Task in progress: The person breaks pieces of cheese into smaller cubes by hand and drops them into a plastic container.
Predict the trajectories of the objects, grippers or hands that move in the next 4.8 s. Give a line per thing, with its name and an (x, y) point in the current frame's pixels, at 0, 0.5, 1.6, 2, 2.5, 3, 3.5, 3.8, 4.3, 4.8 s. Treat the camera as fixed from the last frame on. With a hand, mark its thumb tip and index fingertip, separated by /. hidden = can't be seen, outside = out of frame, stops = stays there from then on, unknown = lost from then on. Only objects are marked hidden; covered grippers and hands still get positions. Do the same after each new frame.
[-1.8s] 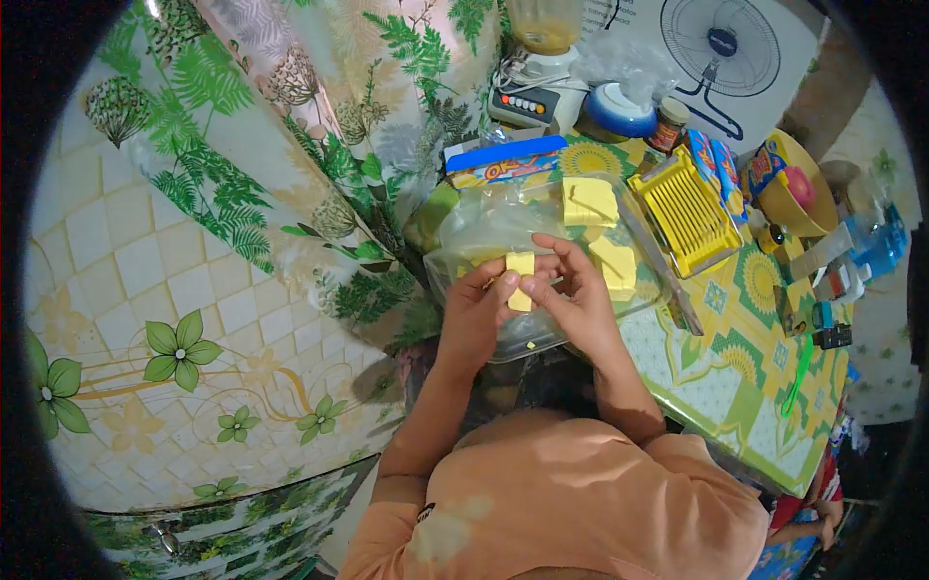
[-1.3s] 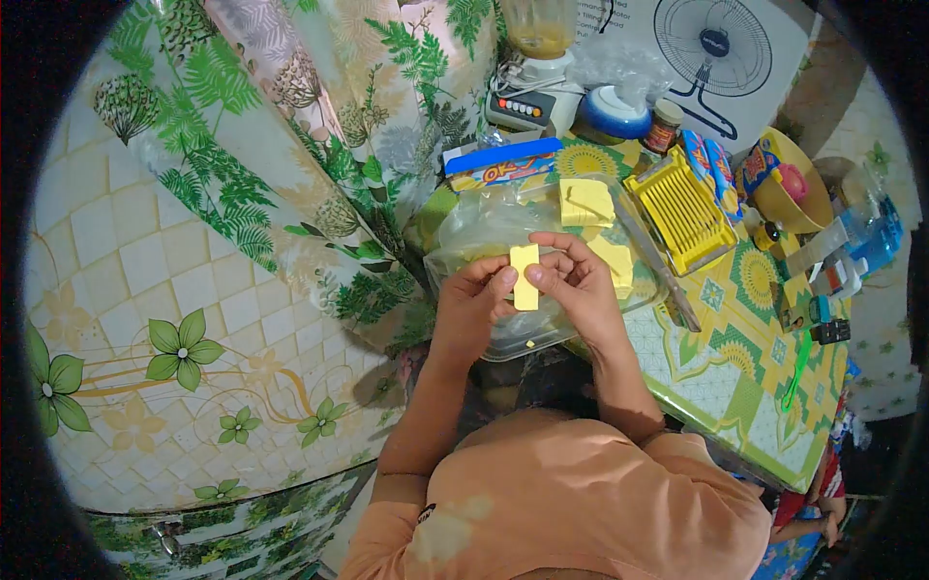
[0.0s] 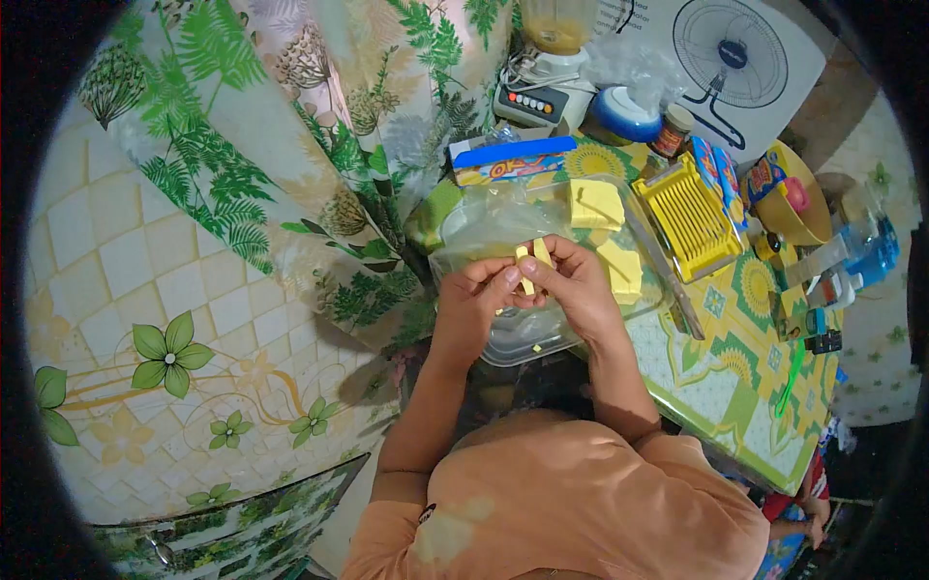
left hand: (513, 269)/(528, 261) (504, 264)/(517, 258) (524, 284)/(521, 269) (517, 279)/(521, 273) (509, 275)/(517, 269) (518, 289)/(515, 274) (523, 293)/(516, 277) stops
right hand: (526, 261)/(525, 261) (545, 249)/(538, 246) (537, 264)/(534, 255) (539, 263)/(535, 255) (544, 258)/(539, 252) (538, 265)/(534, 257) (536, 268)/(536, 259) (533, 270)/(532, 262) (539, 265)/(534, 259) (546, 257)/(544, 253)

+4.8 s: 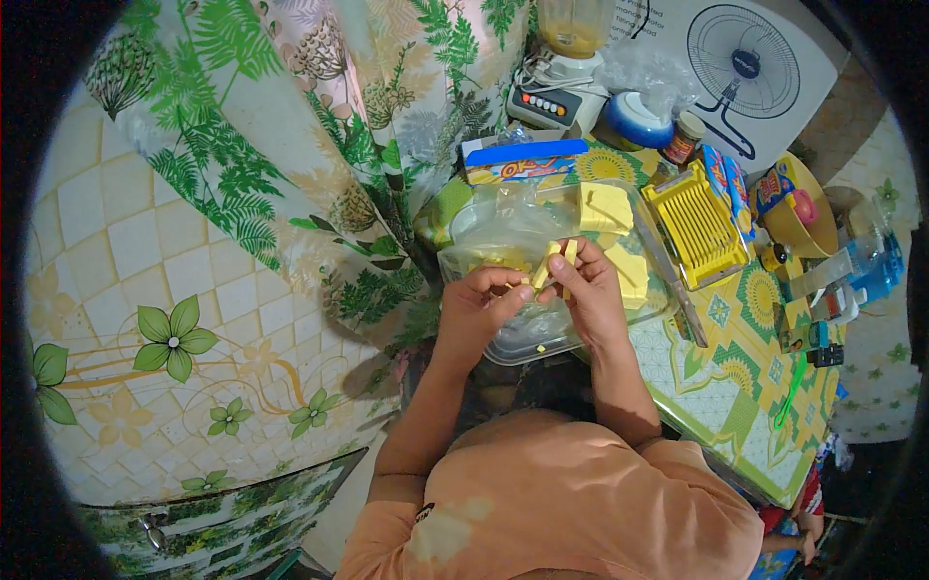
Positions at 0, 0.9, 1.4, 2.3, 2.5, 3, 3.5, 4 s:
right hand: (554, 258)/(552, 254) (546, 269)/(547, 258) (545, 271)/(546, 257) (537, 276)/(542, 257) (538, 275)/(543, 256) (542, 271)/(546, 254) (556, 260)/(561, 244) (549, 270)/(552, 253)

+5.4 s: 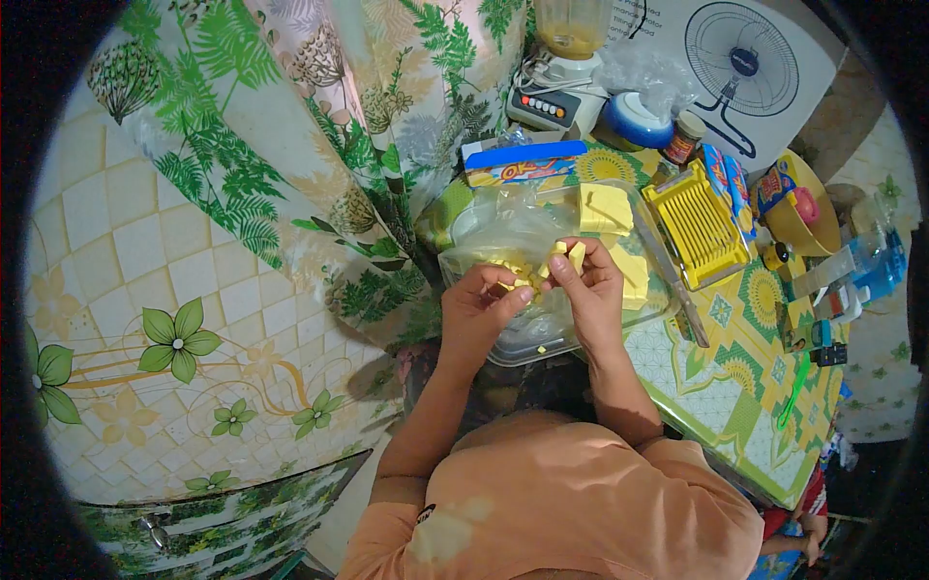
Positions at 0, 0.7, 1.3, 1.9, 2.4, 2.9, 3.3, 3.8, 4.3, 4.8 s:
right hand: (555, 260)/(558, 246) (554, 262)/(557, 248) (543, 270)/(547, 256) (539, 273)/(543, 259) (540, 273)/(542, 258) (540, 274)/(541, 258) (540, 275)/(542, 260) (548, 267)/(548, 254) stops

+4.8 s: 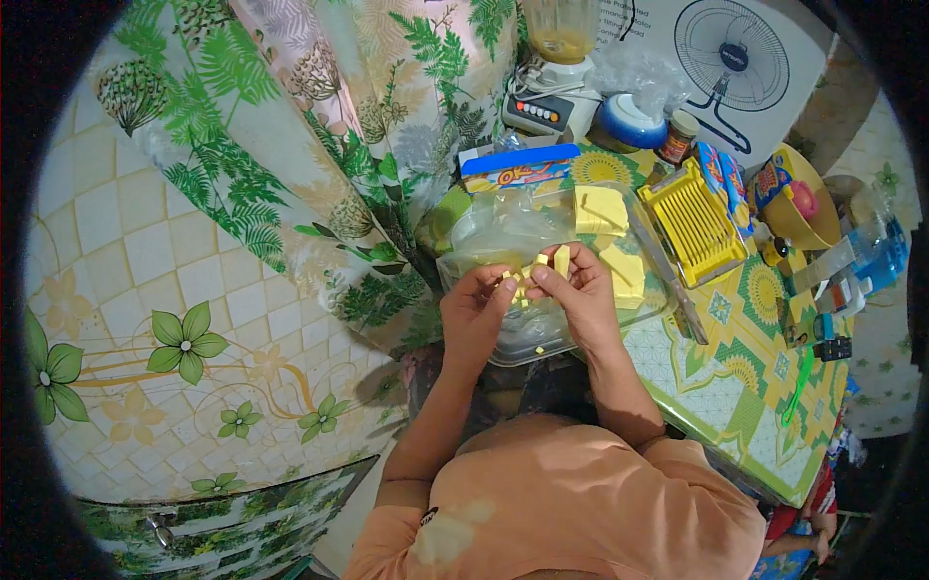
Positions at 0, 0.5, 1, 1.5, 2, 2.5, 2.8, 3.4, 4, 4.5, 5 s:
yellow cheese piece: (552, 264) (548, 264) (546, 265) (544, 266) (547, 264) (541, 268) (541, 269) (539, 270) (528, 281) (536, 274) (535, 275)
right hand: (540, 269)/(542, 253) (533, 272)/(539, 259) (531, 273)/(535, 259) (529, 275)/(533, 262) (533, 270)/(534, 257) (528, 275)/(530, 264) (528, 275)/(531, 262) (527, 274)/(530, 264) (512, 289)/(510, 284) (529, 270)/(527, 278) (531, 270)/(523, 280)

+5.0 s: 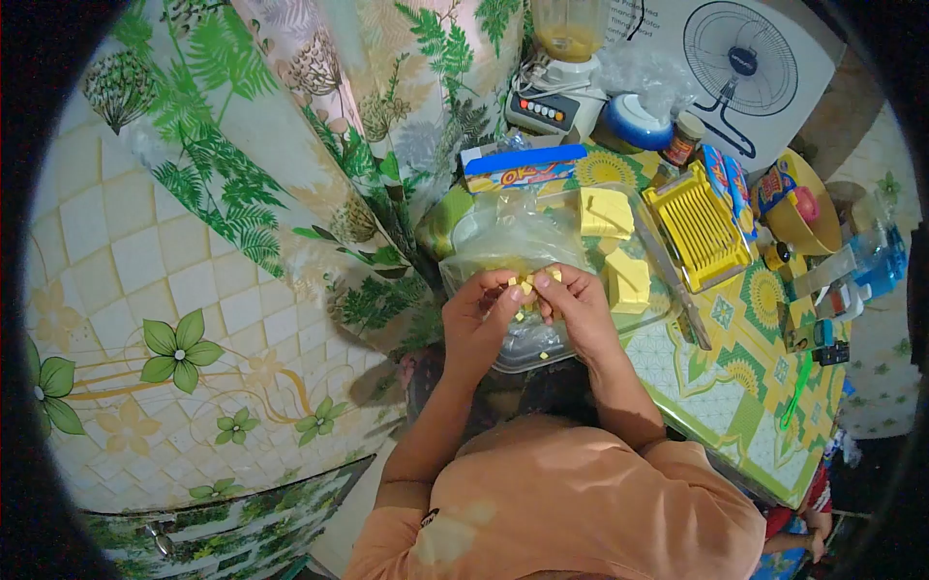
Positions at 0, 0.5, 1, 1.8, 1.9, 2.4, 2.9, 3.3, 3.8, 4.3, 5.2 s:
left hand: (516, 292)/(514, 279) (518, 293)/(517, 276) (514, 292)/(511, 280) (512, 291)/(510, 279) (512, 291)/(510, 278) (511, 291)/(507, 282) (499, 285)/(507, 280) (499, 276)/(517, 278) (505, 279)/(518, 277) (514, 292)/(512, 280) (509, 291)/(515, 292)
right hand: (539, 277)/(530, 286) (542, 275)/(531, 277) (542, 275)/(530, 272) (536, 279)/(525, 275) (534, 283)/(524, 278) (531, 286)/(522, 280) (540, 279)/(533, 269) (540, 281)/(533, 270) (528, 290)/(527, 273) stops

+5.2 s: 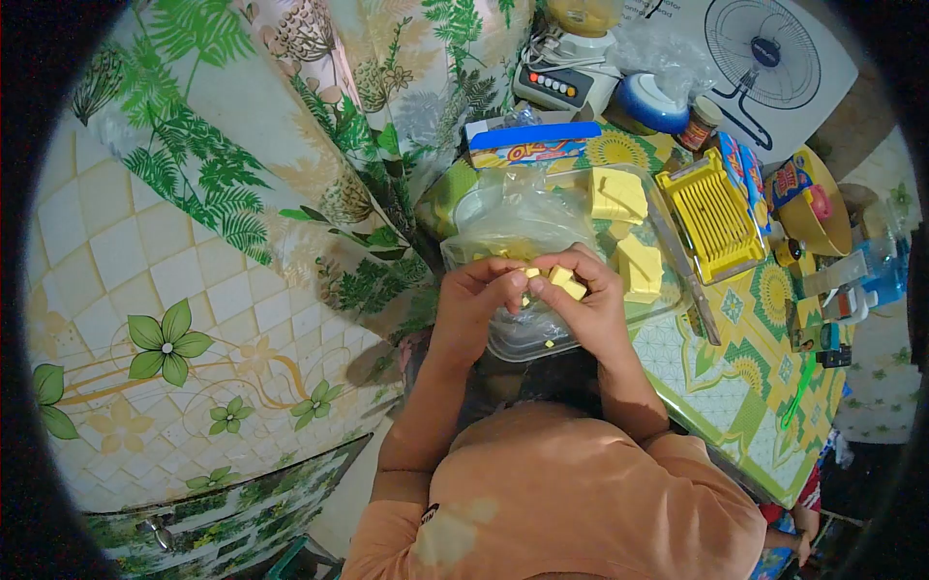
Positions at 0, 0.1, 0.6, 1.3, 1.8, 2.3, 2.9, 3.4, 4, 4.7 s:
yellow cheese piece: (563, 281) (563, 282) (567, 283) (568, 278) (567, 281) (571, 265) (571, 284) (569, 291) (565, 288) (586, 304)
clear plastic bag: (515, 232) (515, 232) (515, 232) (515, 232) (515, 232) (515, 232) (515, 232) (515, 233) (515, 235) (517, 255)
left hand: (516, 277)/(523, 278) (516, 277)/(523, 278) (520, 282)/(524, 280) (520, 285)/(530, 280) (512, 280)/(527, 273) (502, 271)/(512, 260) (524, 284)/(525, 270) (539, 279)/(540, 263) (513, 268)/(512, 252) (498, 302)/(497, 291)
right hand: (536, 283)/(537, 264) (536, 284)/(536, 264) (536, 288)/(535, 268) (545, 286)/(538, 273) (538, 286)/(532, 267) (547, 265)/(546, 238) (594, 234)/(550, 225) (584, 240)/(542, 230) (568, 243)/(543, 229) (580, 256)/(567, 256)

